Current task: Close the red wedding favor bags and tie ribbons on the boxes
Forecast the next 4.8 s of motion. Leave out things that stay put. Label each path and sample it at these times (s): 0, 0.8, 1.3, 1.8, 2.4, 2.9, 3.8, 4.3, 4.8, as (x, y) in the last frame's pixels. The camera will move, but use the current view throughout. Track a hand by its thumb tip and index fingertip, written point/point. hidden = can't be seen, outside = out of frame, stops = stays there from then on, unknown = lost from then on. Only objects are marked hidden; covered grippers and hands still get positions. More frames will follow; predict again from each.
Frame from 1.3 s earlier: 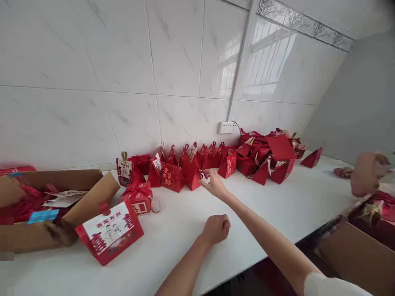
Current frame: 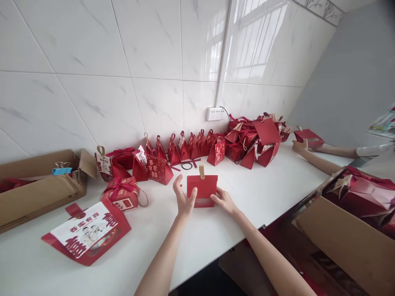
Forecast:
red favor bag with gold loop: (202, 190) (205, 199) (205, 200) (204, 201) (214, 208) (240, 234) outside outside outside
left hand: (195, 186)/(183, 176) (204, 185)/(202, 187) (202, 184)/(203, 186) (202, 183)/(202, 188) (208, 197)/(219, 196) (228, 179)/(227, 187) outside/(375, 211) (377, 188)/(359, 190) outside
right hand: (209, 194)/(206, 187) (205, 181)/(203, 175) (207, 173)/(208, 176) (208, 182)/(206, 185) (208, 215)/(215, 191) (255, 211)/(236, 200) (350, 232)/(314, 238) (380, 267)/(319, 242) outside

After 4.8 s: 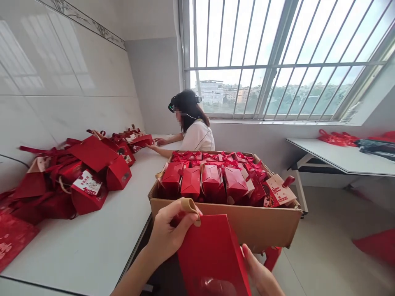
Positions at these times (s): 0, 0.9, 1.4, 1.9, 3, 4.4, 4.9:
red favor bag with gold loop: (211, 259) (308, 202) (284, 191) (279, 192) hidden hidden hidden
left hand: (196, 212)/(199, 220) (213, 189)/(215, 177) (193, 188)/(197, 181) (195, 190)/(198, 181) (190, 188)/(190, 181) outside outside
right hand: (242, 245)/(209, 253) (331, 221)/(341, 207) (284, 175)/(296, 170) (266, 168)/(272, 170) unknown

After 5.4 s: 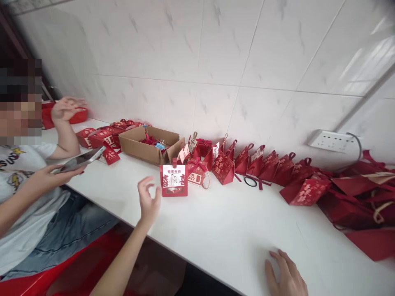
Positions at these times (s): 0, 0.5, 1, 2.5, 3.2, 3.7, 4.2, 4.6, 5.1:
red favor bag with white wedding couple card: (174, 180) (211, 216) (260, 242) (261, 244) outside outside outside outside outside
left hand: (160, 184)/(152, 178) (206, 197)/(200, 200) (255, 222)/(246, 226) (263, 222)/(259, 222) outside outside (296, 288)/(277, 229) (347, 281)/(337, 273) outside
right hand: (268, 261)/(269, 254) (267, 257)/(266, 251) (273, 229)/(269, 230) (273, 226)/(269, 230) unknown

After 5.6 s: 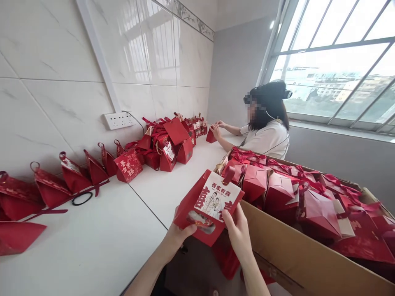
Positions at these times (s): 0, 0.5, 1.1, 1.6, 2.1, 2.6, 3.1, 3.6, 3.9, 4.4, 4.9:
red favor bag with white wedding couple card: (210, 207) (227, 193) (207, 205) (196, 193) (198, 216) (329, 212) (307, 207) (274, 195) (268, 192) stops
left hand: (196, 223)/(195, 205) (203, 204)/(215, 197) (184, 204)/(195, 206) unknown
right hand: (223, 207)/(223, 198) (240, 188)/(237, 184) (231, 205)/(223, 210) (200, 229)/(201, 204) (212, 235)/(215, 206) (334, 227)/(367, 210) (307, 223)/(310, 189) (271, 205)/(276, 185) (266, 202)/(270, 184) (262, 201)/(265, 184) (262, 200)/(265, 186)

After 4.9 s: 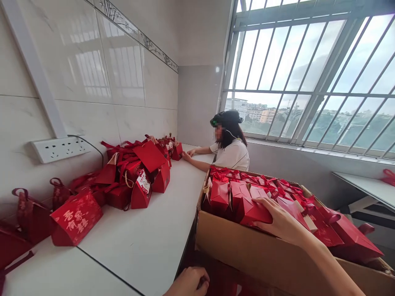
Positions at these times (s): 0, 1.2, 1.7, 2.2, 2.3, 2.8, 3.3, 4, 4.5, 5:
red favor bag with white wedding couple card: (254, 210) (250, 208) (250, 208) (251, 209) (251, 208) (250, 210) (245, 208) (239, 209) stops
right hand: (255, 219)/(251, 202) (252, 216)/(247, 201) (252, 216)/(247, 200) (251, 216)/(249, 201) (252, 217)/(249, 201) (250, 218)/(248, 202) (245, 215)/(243, 197) (238, 218)/(236, 201) (238, 216)/(237, 200) (230, 199)/(233, 186)

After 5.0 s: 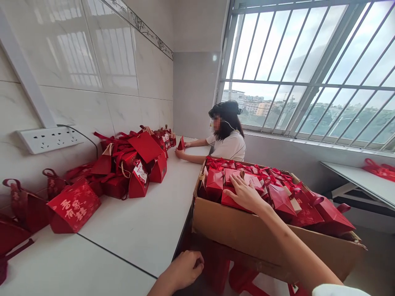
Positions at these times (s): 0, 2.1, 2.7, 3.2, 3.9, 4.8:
red favor bag with white wedding couple card: (231, 198) (241, 208) hidden hidden hidden hidden
left hand: (201, 265)/(205, 268) outside/(176, 294) unknown

